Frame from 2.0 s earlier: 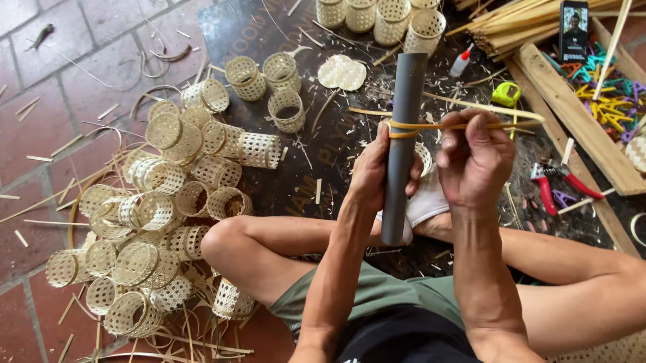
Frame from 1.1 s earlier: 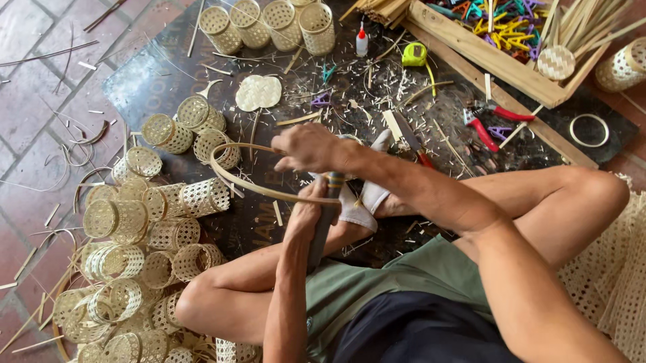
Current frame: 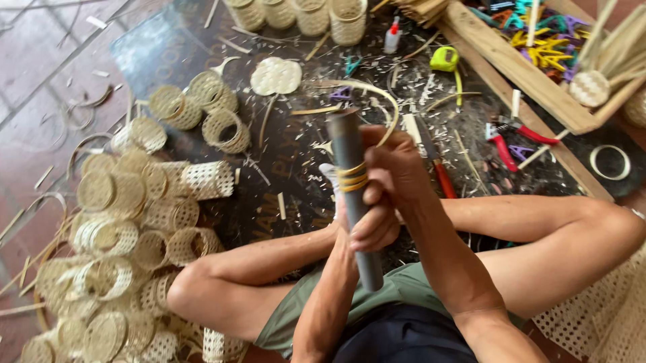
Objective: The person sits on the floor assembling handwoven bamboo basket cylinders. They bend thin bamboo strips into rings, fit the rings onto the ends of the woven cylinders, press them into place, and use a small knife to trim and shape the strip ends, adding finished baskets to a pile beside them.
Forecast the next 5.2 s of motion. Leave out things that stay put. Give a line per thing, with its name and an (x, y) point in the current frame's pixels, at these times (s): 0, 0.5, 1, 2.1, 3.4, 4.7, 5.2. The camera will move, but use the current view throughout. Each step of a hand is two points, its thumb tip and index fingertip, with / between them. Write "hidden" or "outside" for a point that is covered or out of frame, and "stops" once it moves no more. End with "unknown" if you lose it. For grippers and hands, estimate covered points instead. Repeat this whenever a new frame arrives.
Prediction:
gray plastic pipe: (355, 200) (335, 174) (269, 210) (287, 218) stops
long thin bamboo strip: (389, 106) (400, 126) (378, 174) (403, 170) (347, 107) (318, 137) (308, 127)
left hand: (358, 177)/(370, 198) (348, 173)/(328, 160) (291, 201)/(273, 199) (326, 210)/(333, 203) (317, 189)/(317, 191) (358, 190)/(353, 184) (312, 176)/(306, 171)
right hand: (369, 152)/(355, 133) (392, 125)/(376, 135) (395, 144)/(388, 148) (435, 146)/(426, 135) (489, 197)/(512, 178) (450, 175)/(452, 167) (507, 184)/(524, 144)

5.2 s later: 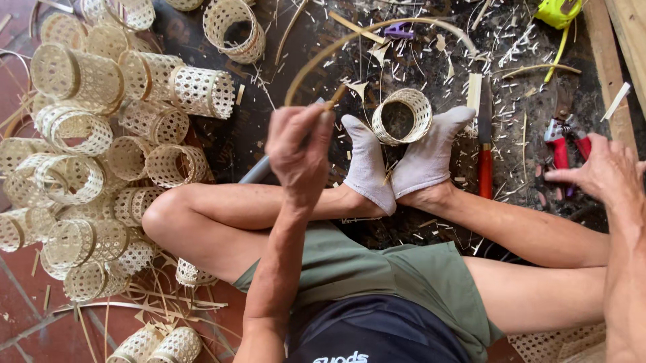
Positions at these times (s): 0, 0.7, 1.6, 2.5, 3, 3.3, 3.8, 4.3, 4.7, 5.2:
long thin bamboo strip: (343, 40) (300, 34) (307, 62) (303, 86) (284, 105) (287, 107) (286, 98) (296, 94) (296, 75) (284, 91)
red-handled pruning shears: (567, 136) (560, 133) (394, 179) (551, 152) stops
small dark pliers with worn pink grips: (547, 187) (547, 187) (547, 187) (547, 187) (547, 187) (547, 187) (547, 187) (547, 187) (483, 186) (399, 186)
left hand: (329, 115)/(323, 106) (330, 121)/(327, 113) (322, 156)/(320, 147) (391, 172)/(389, 164) (352, 201)/(355, 193) (354, 208)/(356, 199) (354, 191)/(355, 180) (356, 184)/(358, 171) (351, 172)/(356, 158) (337, 184)/(342, 170)
right hand: (546, 178)/(593, 138) (546, 149)/(546, 139) (404, 187)/(392, 155) (406, 161)/(399, 156) (395, 175)/(386, 188) (385, 188)/(375, 196) (516, 159)/(531, 154) (551, 184)/(563, 179) (522, 186)/(540, 179) (420, 212)/(405, 192)

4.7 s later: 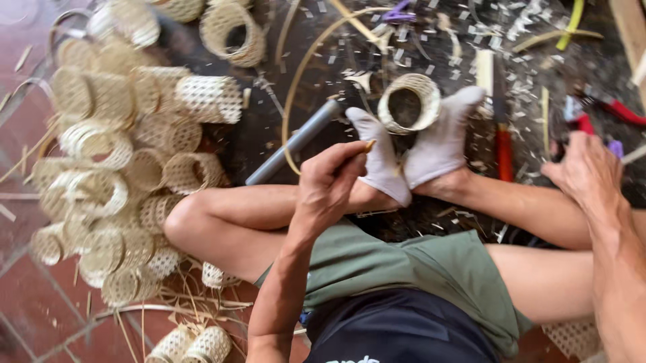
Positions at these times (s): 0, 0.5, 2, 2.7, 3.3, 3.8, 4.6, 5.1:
long thin bamboo strip: (300, 66) (289, 83) (298, 106) (298, 105) (297, 105) (262, 123) (228, 94) (476, 175)
small dark pliers with worn pink grips: (495, 164) (421, 168) (365, 202) (368, 206) (375, 197) (573, 132) (562, 153) (562, 153)
left hand: (362, 159)/(367, 144) (349, 172)/(354, 158) (343, 212)/(341, 200) (348, 210)/(344, 200) (339, 204)/(340, 189) (368, 190)/(375, 174) (263, 245)/(243, 225) (445, 342)/(456, 335)
right hand: (551, 162)/(570, 153) (440, 196)/(422, 177) (376, 225)/(387, 217) (381, 225)/(377, 213) (395, 203)/(400, 198) (575, 144)/(585, 144) (430, 153)/(437, 156) (521, 155)/(537, 127)

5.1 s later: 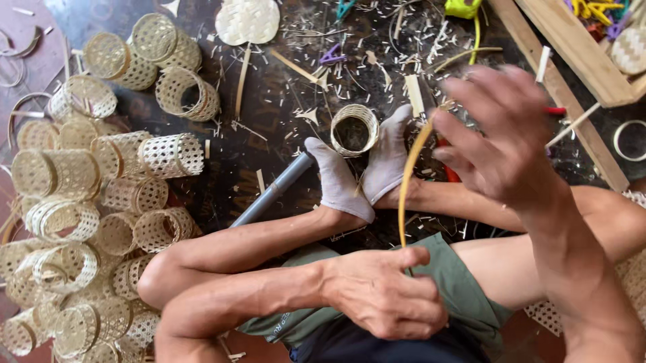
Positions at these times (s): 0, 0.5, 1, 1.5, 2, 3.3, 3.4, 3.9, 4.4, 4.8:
long thin bamboo strip: (409, 171) (371, 60) (361, 79) (364, 75) (467, 156) (359, 215) (357, 116) (279, 163) (279, 148) (282, 155)
left hand: (418, 324)/(425, 315) (344, 165)/(343, 158) (347, 154)/(344, 158) (344, 157)/(352, 148) (346, 161)/(355, 149) (372, 174)/(357, 167) (373, 186)/(358, 171) (345, 170)/(353, 163) (339, 170)/(349, 159) (349, 175)/(350, 170)
right hand: (440, 148)/(444, 124) (404, 79)/(401, 77) (400, 96)/(393, 94) (399, 97)/(385, 94) (408, 103)/(385, 93) (381, 126)/(381, 117) (380, 126)/(380, 116) (372, 154)/(372, 150) (374, 156)/(377, 150) (377, 160)/(375, 152)

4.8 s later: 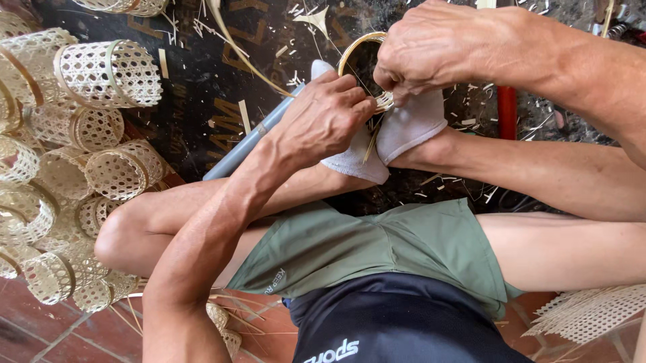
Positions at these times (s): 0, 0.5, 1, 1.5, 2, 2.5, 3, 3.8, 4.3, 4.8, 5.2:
long thin bamboo strip: (268, 81) (274, 74) (278, 114) (275, 132) (271, 115) (274, 112) (275, 113) (271, 120) (246, 111) (156, 155) outside
woven bamboo cylinder: (369, 71) (376, 70) (377, 114) (385, 113) (379, 103) (372, 105) (381, 101) (381, 106) (373, 80) (378, 74) (378, 74)
left hand: (361, 119)/(363, 111) (361, 120)/(372, 109) (367, 168)/(368, 154) (375, 188)/(381, 171) (375, 165)/(369, 154) (371, 167)/(364, 154) (381, 162)/(374, 151) (389, 159)/(373, 160) (380, 124)/(373, 127) (366, 165)/(368, 160) (357, 113)/(356, 112)
right hand: (403, 101)/(402, 87) (416, 105)/(409, 95) (424, 156)/(408, 141) (429, 165)/(413, 151) (417, 151)/(407, 138) (403, 155)/(394, 141) (419, 151)/(414, 137) (415, 152)/(408, 140) (391, 117)/(395, 109) (400, 164)/(397, 150) (570, 70)/(580, 60)

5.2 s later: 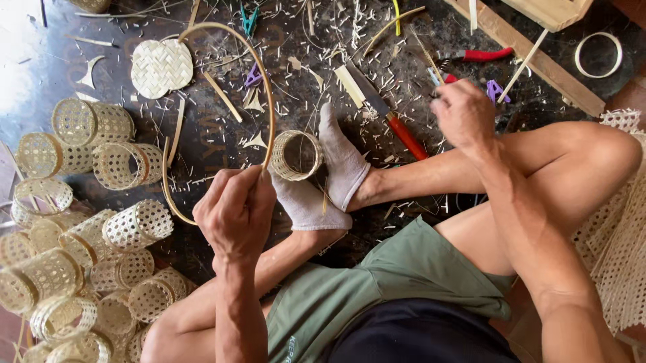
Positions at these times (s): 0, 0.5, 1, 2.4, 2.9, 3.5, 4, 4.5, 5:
long thin bamboo strip: (227, 28) (291, 14) (278, 23) (212, 132) (193, 136) (105, 171) (186, 146) (214, 131) (219, 139)
red-handled pruning shears: (459, 66) (459, 66) (459, 66) (356, 171) (374, 181) (368, 199) stops
short cut bamboo strip: hidden hidden hidden hidden (291, 83) (291, 83) (308, 68) (222, 130) (231, 140)
left hand: (264, 173)/(260, 172) (293, 151)/(289, 151) (284, 154)/(280, 156) (327, 146)/(319, 150) (279, 170)/(272, 165) (195, 216)/(175, 211) (257, 189)/(254, 183) (262, 169)/(267, 165) (264, 169)/(273, 160)
right hand: (438, 92)/(440, 84) (440, 89)/(448, 90) (456, 77)/(468, 62) (355, 200)/(354, 177) (384, 197)/(383, 159) (340, 73)/(338, 72) (317, 122)/(314, 119) (247, 158)/(251, 159) (255, 158)/(256, 158)

